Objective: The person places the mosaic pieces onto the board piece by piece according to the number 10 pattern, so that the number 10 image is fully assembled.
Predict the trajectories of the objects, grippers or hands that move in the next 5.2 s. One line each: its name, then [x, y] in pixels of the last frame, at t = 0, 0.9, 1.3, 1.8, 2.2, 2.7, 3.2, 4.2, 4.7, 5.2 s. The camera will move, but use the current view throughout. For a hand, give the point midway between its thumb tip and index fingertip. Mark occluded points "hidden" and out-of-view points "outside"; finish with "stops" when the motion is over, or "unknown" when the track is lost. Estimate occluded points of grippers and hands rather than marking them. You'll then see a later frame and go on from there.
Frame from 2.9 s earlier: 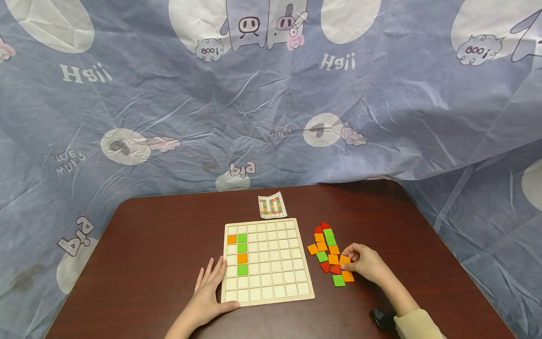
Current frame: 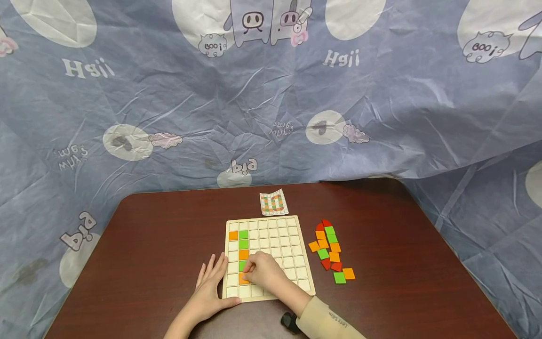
green square tile: [329, 230] [329, 230] [329, 230] [329, 230] [329, 230] [329, 230] [330, 230] [312, 222] [259, 243] [234, 267]
right hand: [250, 278] [265, 254] [303, 224] [335, 222] [339, 227] [336, 232] [336, 236] [319, 225] [267, 242] [240, 266]

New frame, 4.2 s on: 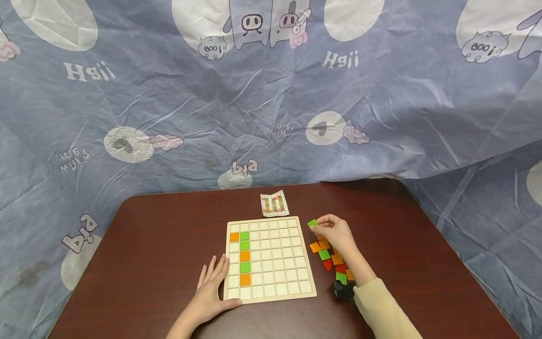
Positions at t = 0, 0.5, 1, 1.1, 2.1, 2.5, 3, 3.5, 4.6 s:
green square tile: [313, 223] [260, 244] [234, 269] [233, 272] [233, 281] stops
right hand: [320, 226] [267, 243] [241, 267] [240, 271] [241, 281] [245, 261] [299, 224] [333, 225] [340, 241]

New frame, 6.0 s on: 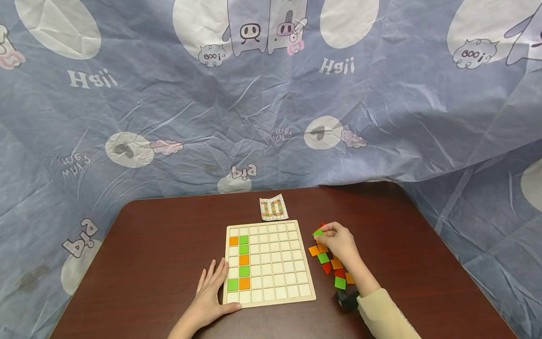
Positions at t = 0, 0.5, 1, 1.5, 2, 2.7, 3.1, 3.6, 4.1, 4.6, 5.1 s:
green square tile: [318, 234] [289, 240] [264, 261] [256, 280] stops
right hand: [325, 235] [295, 241] [269, 260] [261, 277] [262, 281] [268, 267] [295, 233] [327, 219] [332, 225] [331, 227] [332, 231]

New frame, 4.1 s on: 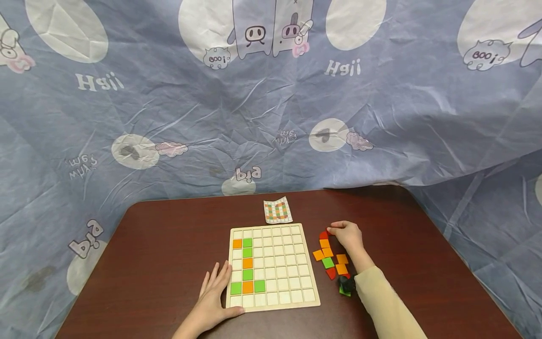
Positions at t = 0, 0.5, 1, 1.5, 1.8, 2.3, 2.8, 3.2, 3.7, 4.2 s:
red quarter-circle tile: [330, 230] [330, 230] [331, 231] [323, 225] [304, 226] [274, 235] [268, 242] stops
right hand: [337, 228] [336, 231] [337, 235] [327, 226] [309, 224] [279, 231] [273, 238] [272, 240] [278, 234] [314, 225]

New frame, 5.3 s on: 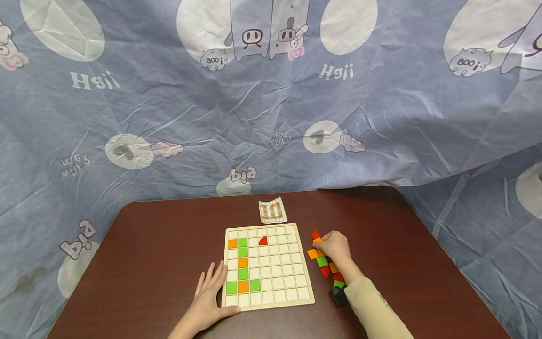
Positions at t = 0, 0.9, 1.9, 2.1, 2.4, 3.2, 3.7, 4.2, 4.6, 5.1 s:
orange square tile: [318, 241] [301, 232] [264, 249] stops
right hand: [325, 246] [308, 233] [269, 247] [270, 249] [269, 249] [280, 240] [310, 234] [327, 246] [329, 253] [329, 256]

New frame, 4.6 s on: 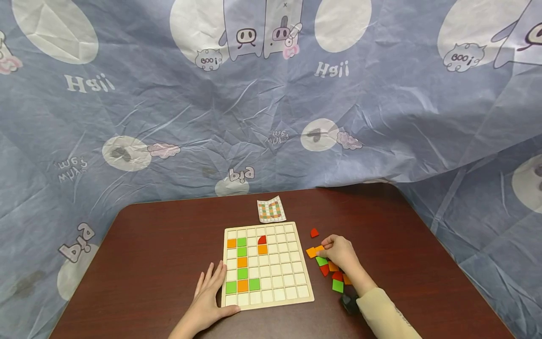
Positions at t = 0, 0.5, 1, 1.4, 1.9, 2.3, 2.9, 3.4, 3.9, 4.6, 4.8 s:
orange square tile: [319, 250] [320, 249] [316, 245] [297, 238] [268, 248] [263, 257] stops
right hand: [327, 251] [327, 254] [325, 248] [304, 240] [275, 247] [270, 255] [269, 258] [274, 251] [310, 237] [341, 248] [343, 253]

